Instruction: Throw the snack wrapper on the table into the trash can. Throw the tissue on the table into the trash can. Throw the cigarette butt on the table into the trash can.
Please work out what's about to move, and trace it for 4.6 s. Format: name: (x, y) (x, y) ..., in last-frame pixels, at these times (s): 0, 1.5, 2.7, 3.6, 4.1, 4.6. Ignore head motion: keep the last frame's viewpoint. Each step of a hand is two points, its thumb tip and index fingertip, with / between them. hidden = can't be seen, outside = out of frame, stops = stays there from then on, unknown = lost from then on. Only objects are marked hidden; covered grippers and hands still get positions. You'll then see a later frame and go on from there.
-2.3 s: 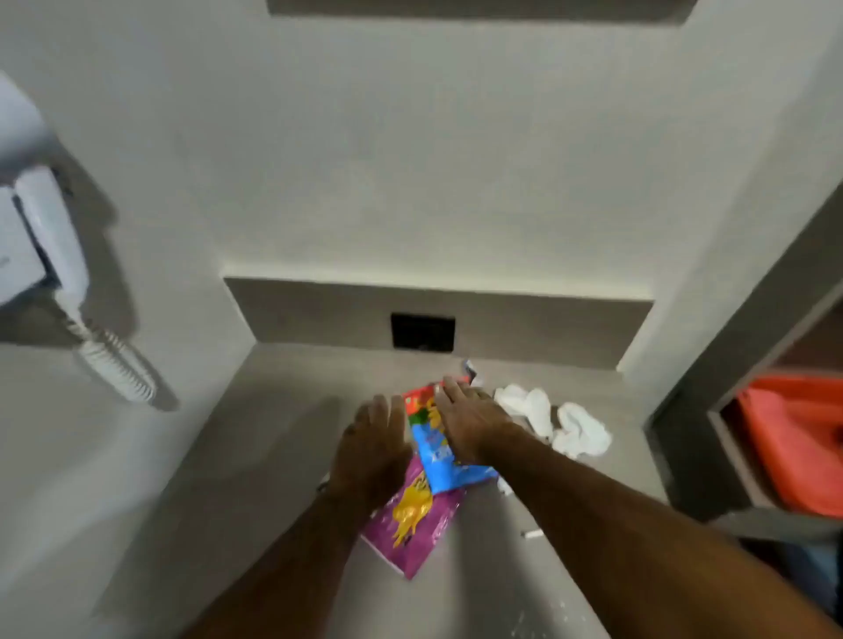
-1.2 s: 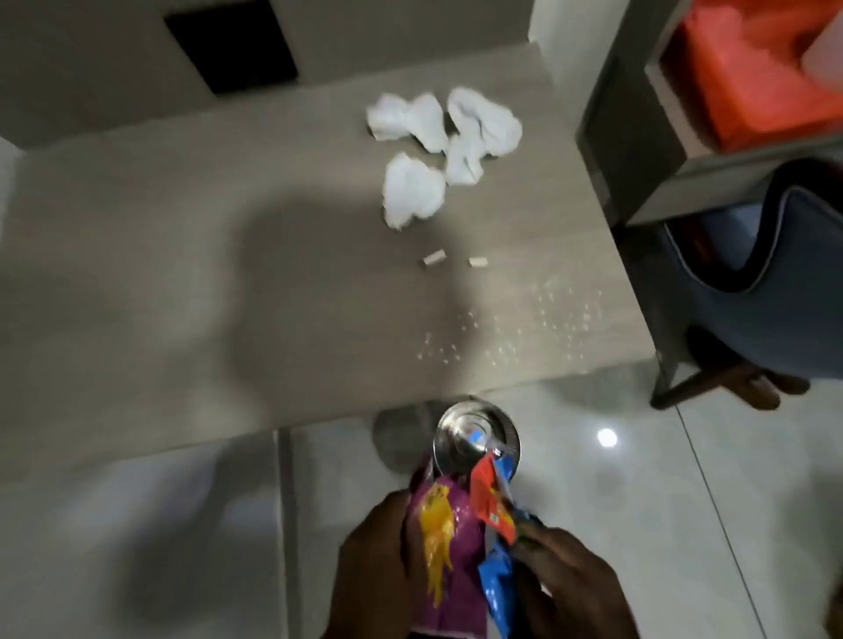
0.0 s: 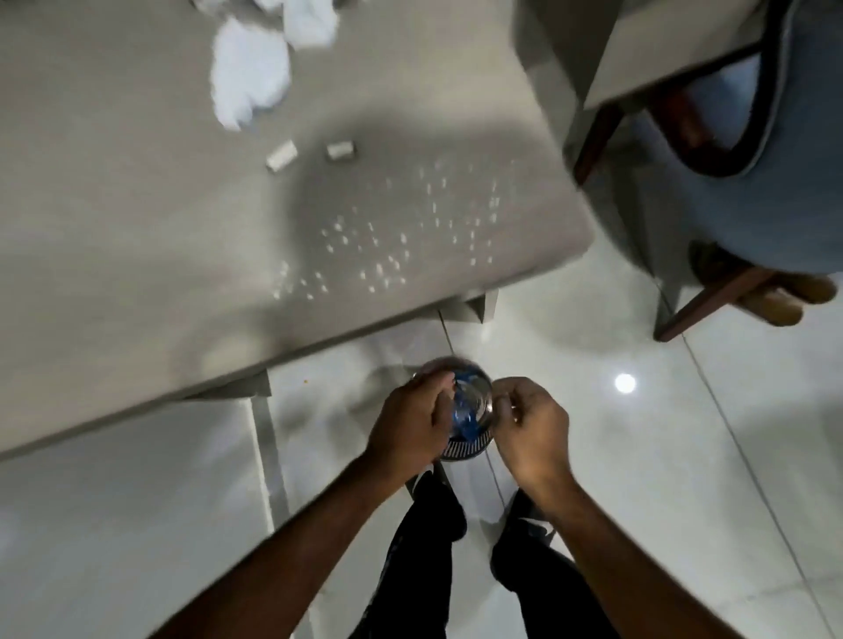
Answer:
crumpled white tissue: (249, 70) (353, 114) hidden (467, 383) stops
bunch of crumpled white tissues: (303, 18) (498, 145) hidden (478, 399) stops
white cigarette butt: (341, 150) (341, 150) (341, 150) (436, 257) (506, 337) hidden
left hand: (446, 390)/(451, 374) (187, 31)/(228, 41) (477, 382)/(487, 365) (270, 143)/(287, 157) (390, 370)/(408, 348) (453, 421)/(453, 418)
right hand: (506, 394)/(492, 392) (422, 72)/outside (502, 413)/(517, 390) (341, 165)/(352, 164) (510, 337)/(507, 322) (489, 430)/(492, 429)

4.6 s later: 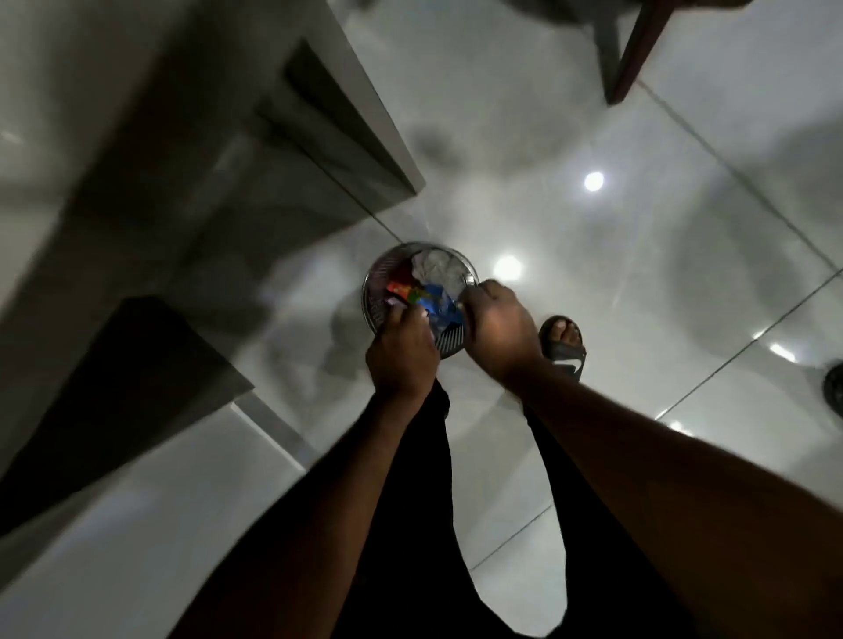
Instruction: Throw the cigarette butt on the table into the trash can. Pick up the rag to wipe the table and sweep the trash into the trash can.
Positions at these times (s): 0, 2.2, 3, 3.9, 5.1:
blue and orange snack wrapper: (428, 302) (428, 302) (428, 302) (371, 379) (255, 437)
crumpled white tissue: (431, 267) (431, 267) (431, 267) (408, 308) (358, 329)
bunch of crumpled white tissues: (452, 277) (452, 277) (452, 277) (451, 322) (410, 339)
pink rag: hidden hidden (539, 291) (525, 274) hidden
metal mesh trash can: (420, 299) hidden (427, 291) (370, 341) (255, 432)
left hand: (422, 321)/(422, 318) outside (452, 321)/(419, 312) (353, 451)/(385, 407) (188, 547)/(244, 495)

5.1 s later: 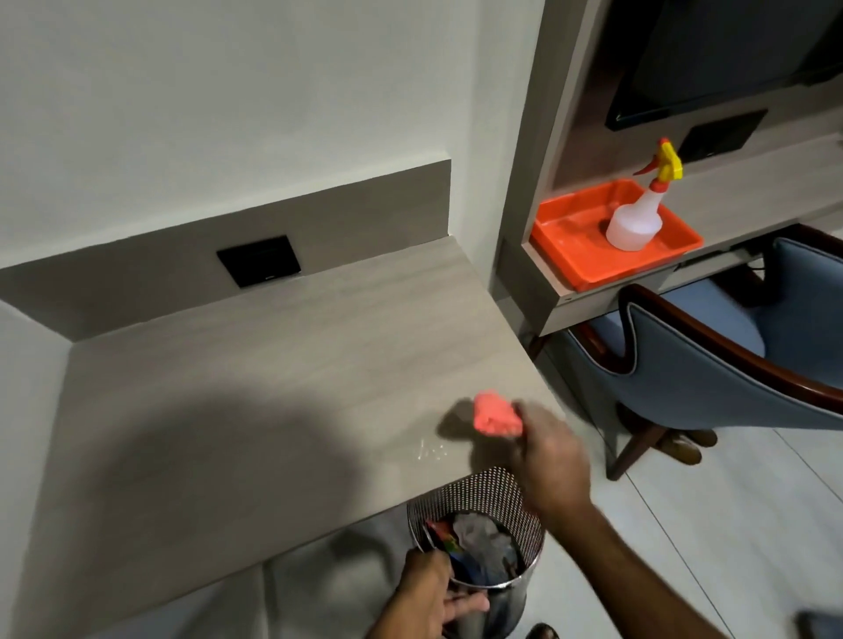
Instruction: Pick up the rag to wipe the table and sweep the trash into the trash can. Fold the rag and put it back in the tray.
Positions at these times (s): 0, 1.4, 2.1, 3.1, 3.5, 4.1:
blue and orange snack wrapper: (452, 551) (472, 576) hidden hidden hidden hidden
crumpled white tissue: (476, 532) (483, 561) (522, 535) hidden hidden hidden
bunch of crumpled white tissues: (494, 552) (493, 579) (531, 545) hidden hidden hidden
pink rag: (498, 416) (532, 562) (525, 560) (645, 320) (644, 238) (587, 219)
metal mesh trash can: (476, 543) (479, 559) (508, 558) (607, 552) hidden hidden
left hand: (453, 568)/(472, 560) (463, 600)/(469, 588) (496, 544)/(501, 575) (661, 254)/(663, 206) (620, 204)/(620, 185) (560, 211)/(569, 181)
right hand: (516, 443)/(510, 413) (554, 589)/(544, 569) (534, 583)/(534, 558) (657, 377)/(631, 352) (673, 271)/(692, 247) (588, 246)/(585, 250)

